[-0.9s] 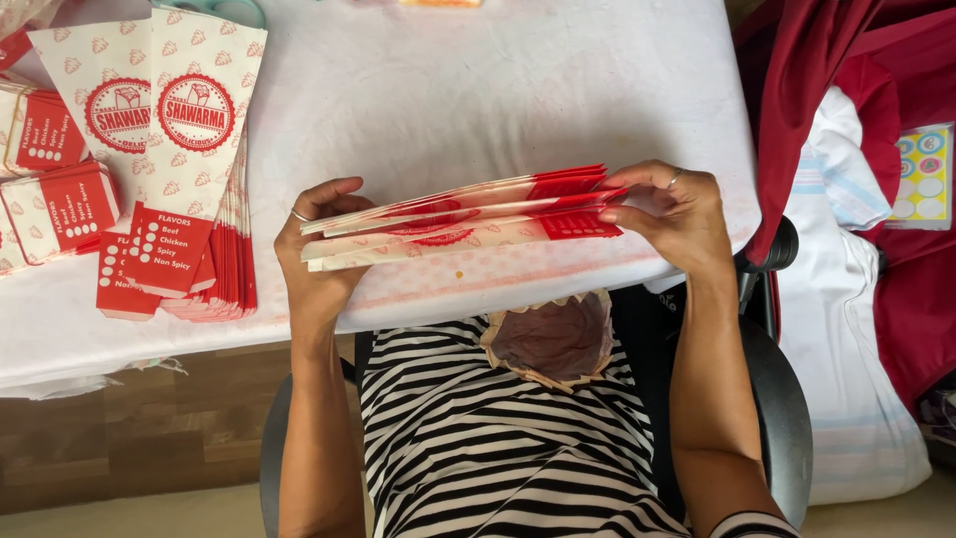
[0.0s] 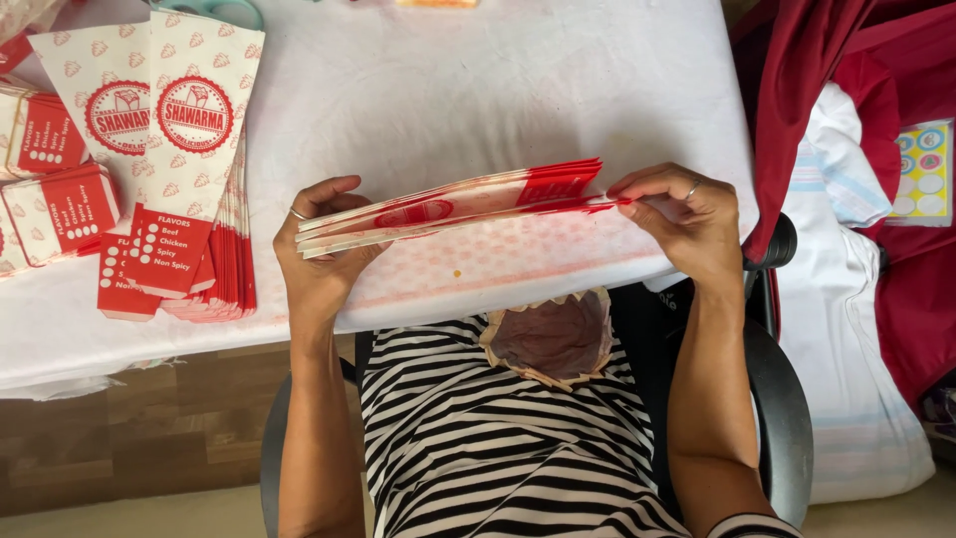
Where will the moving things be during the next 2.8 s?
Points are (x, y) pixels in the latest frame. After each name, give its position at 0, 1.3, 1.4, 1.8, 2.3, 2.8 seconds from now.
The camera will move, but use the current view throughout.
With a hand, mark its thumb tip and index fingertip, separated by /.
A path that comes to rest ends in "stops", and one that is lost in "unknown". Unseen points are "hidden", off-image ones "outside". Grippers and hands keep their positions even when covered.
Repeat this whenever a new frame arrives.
right hand: (614, 202)/(619, 199) (586, 208)/(599, 200) (593, 203)/(607, 188) (591, 208)/(611, 209) (579, 204)/(595, 202) (618, 184)/(620, 179)

